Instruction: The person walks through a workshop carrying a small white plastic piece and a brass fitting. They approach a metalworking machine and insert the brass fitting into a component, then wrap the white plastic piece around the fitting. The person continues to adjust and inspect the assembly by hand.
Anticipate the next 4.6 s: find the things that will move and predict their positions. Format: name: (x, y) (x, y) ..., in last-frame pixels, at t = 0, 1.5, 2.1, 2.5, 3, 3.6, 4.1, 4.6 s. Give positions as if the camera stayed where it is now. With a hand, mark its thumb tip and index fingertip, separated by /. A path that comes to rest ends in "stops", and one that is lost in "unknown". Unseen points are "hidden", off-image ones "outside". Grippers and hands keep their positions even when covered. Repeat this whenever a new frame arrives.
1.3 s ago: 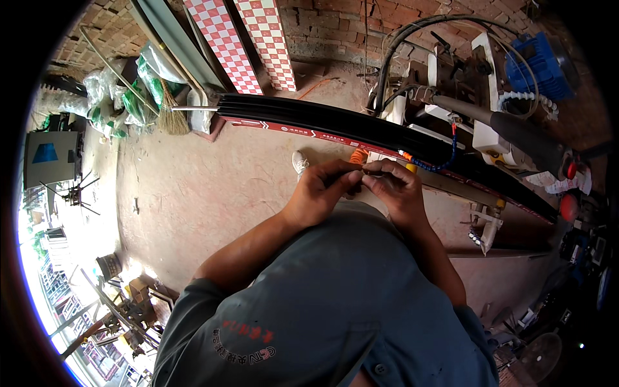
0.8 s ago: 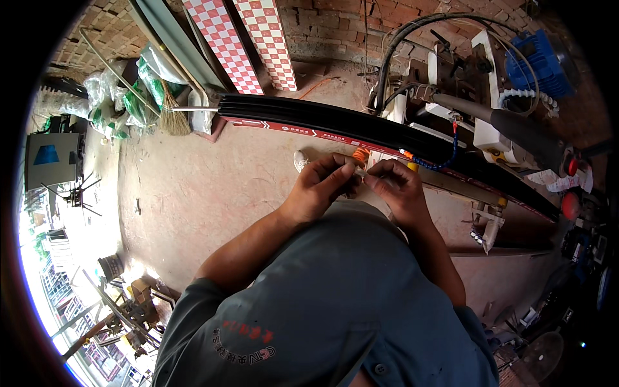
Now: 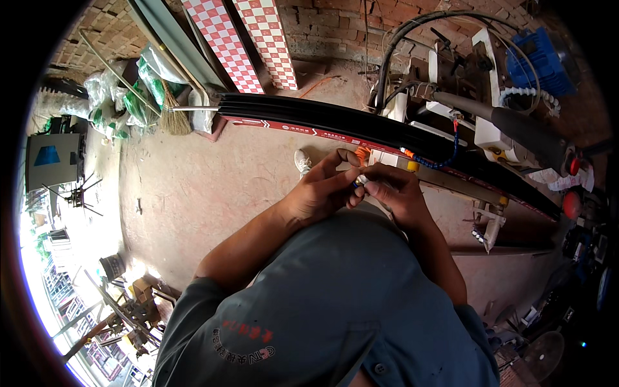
small brass fitting: (360, 180) (363, 147) (362, 141) (366, 137) (365, 136) (368, 145) (377, 160) (378, 167)
white thread seal tape roll: hidden (385, 172) (387, 170) (392, 189) (397, 181) (382, 156) hidden hidden
left hand: (352, 170)/(357, 164) (357, 159)/(357, 142) (359, 151)/(358, 135) (361, 148)/(361, 139) (360, 144)/(364, 133) (364, 153)/(366, 142) (365, 150)/(372, 171) (369, 159)/(377, 181)
right hand: (368, 186)/(359, 174) (377, 169)/(373, 172) (378, 167)/(378, 169) (388, 163)/(382, 173) (396, 155)/(385, 156) (388, 162)/(380, 161) (389, 168)/(385, 160) (385, 176)/(381, 162)

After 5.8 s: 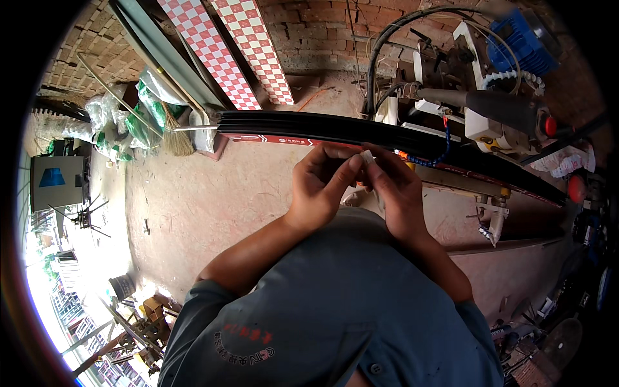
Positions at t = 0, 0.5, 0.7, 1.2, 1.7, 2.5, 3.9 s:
small brass fitting: (365, 157) (370, 162) (371, 163) (371, 158) (367, 153) (382, 156) (377, 151)
white thread seal tape roll: (380, 198) (380, 184) (379, 179) (378, 165) hidden hidden hidden
left hand: (356, 161)/(357, 157) (356, 161)/(359, 164) (363, 167)/(366, 152) (361, 167)/(365, 149) (361, 163)/(362, 149) (376, 164)/(374, 154) (364, 156)/(368, 158)
right hand: (371, 168)/(365, 147) (374, 173)/(366, 155) (378, 170)/(371, 155) (375, 170)/(371, 156) (377, 168)/(375, 167) (387, 161)/(382, 150) (380, 163)/(380, 161)

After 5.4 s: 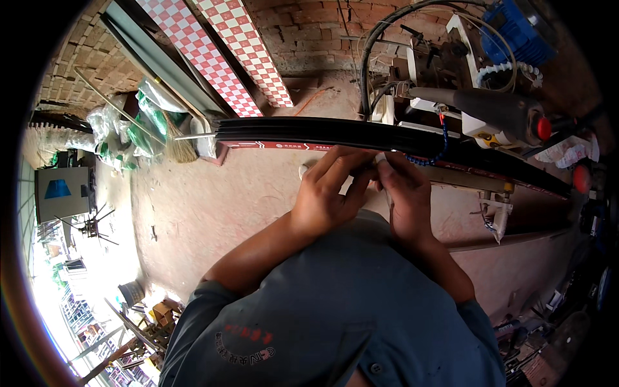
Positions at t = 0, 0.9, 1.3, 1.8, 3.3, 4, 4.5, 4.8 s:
small brass fitting: (377, 159) (364, 162) (365, 174) (369, 174) (378, 163) (384, 164) (374, 167) (377, 174)
left hand: (364, 169)/(369, 151) (345, 160)/(358, 166) (347, 166)/(360, 175) (351, 161)/(361, 193) (364, 169)/(369, 161) (376, 180)/(374, 160) (367, 179)/(366, 165) (369, 185)/(372, 175)
right hand: (380, 167)/(374, 158) (377, 168)/(375, 166) (374, 180)/(369, 167) (372, 181)/(367, 166) (384, 172)/(385, 168) (390, 166)/(390, 157) (386, 176)/(389, 170) (388, 177)/(390, 175)

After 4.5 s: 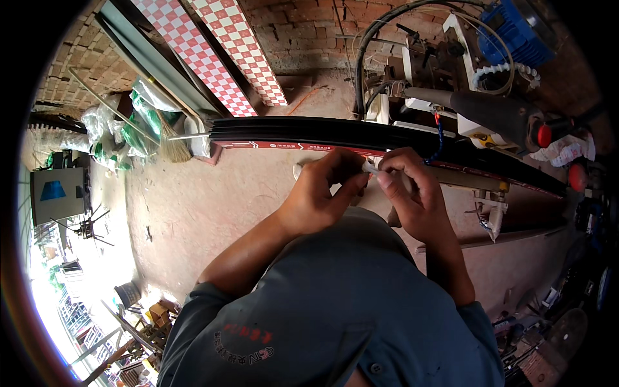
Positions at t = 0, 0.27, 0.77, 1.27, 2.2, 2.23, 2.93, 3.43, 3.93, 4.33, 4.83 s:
small brass fitting: (368, 168) (371, 176) (360, 185) (351, 199) (350, 181) (351, 185) (355, 192) (347, 207) (356, 193) (345, 191) (342, 167)
blue coolant hose with orange nozzle and valve: (438, 151) (438, 151) (438, 151) (438, 151) (438, 151) (438, 151) (438, 151) (438, 151) (438, 151) (438, 151) (422, 156)
left hand: (361, 181)/(361, 167) (364, 187)/(366, 177) (365, 191)/(363, 189) (356, 207)/(348, 202) (354, 186)/(345, 182) (355, 187)/(347, 184) (359, 198)/(354, 199) (353, 213)/(346, 222) (355, 190)/(351, 214) (347, 195)/(352, 198) (346, 171)/(340, 168)
right hand: (380, 178)/(384, 172) (383, 179)/(384, 177) (368, 194)/(364, 179) (363, 215)/(364, 200) (369, 198)/(372, 187) (369, 198)/(373, 189) (367, 201)/(374, 196) (396, 196)/(400, 195) (514, 121)/(531, 113) (465, 157)/(473, 150) (427, 136)/(442, 129)

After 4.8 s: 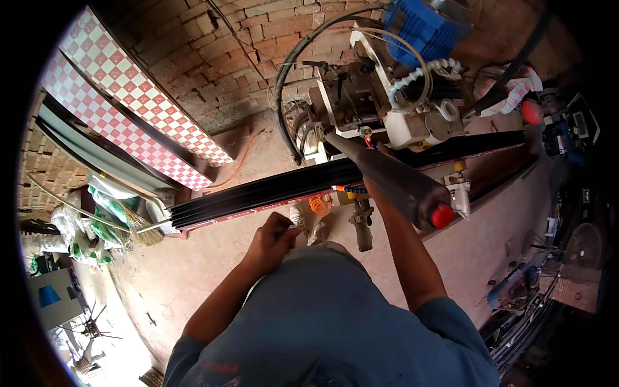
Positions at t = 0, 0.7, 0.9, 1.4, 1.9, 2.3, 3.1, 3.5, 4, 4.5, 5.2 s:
small brass fitting: (292, 227) (308, 176) (315, 157) (328, 118) (344, 116) (346, 123) (351, 113) (350, 109) stops
blue coolant hose with orange nozzle and valve: (365, 184) (369, 171) (371, 169) (375, 146) (367, 135) (368, 135) (362, 132) (360, 131) (358, 127) (354, 126) (353, 125)
left hand: (297, 231)/(291, 228) (285, 173)/(289, 168) (295, 158)/(300, 153) (322, 119)/(324, 117) (336, 119)/(337, 115) (340, 126)/(342, 121) (343, 121)/(343, 117) (340, 120)/(340, 110) (337, 118)/(339, 107) stops
right hand: (365, 160)/(377, 147) (371, 133)/(370, 147) (372, 142)/(369, 153) (377, 123)/(372, 134) (376, 112)/(366, 122) (381, 116)/(368, 131) (374, 111)/(363, 125) (372, 111)/(361, 125) (369, 110)/(357, 125) stops

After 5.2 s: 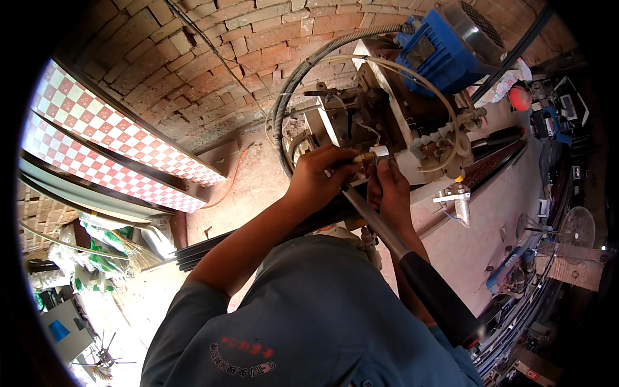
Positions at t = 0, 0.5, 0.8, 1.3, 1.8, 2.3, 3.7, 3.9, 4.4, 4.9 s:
left hand: (353, 167)/(355, 153) (353, 164)/(350, 163) (353, 168)/(349, 158) (356, 167)/(358, 151) (354, 168)/(350, 158) (354, 169)/(351, 159) (359, 164)/(351, 156) (364, 157)/(357, 172) (360, 151)/(353, 170) (356, 162)/(351, 162)

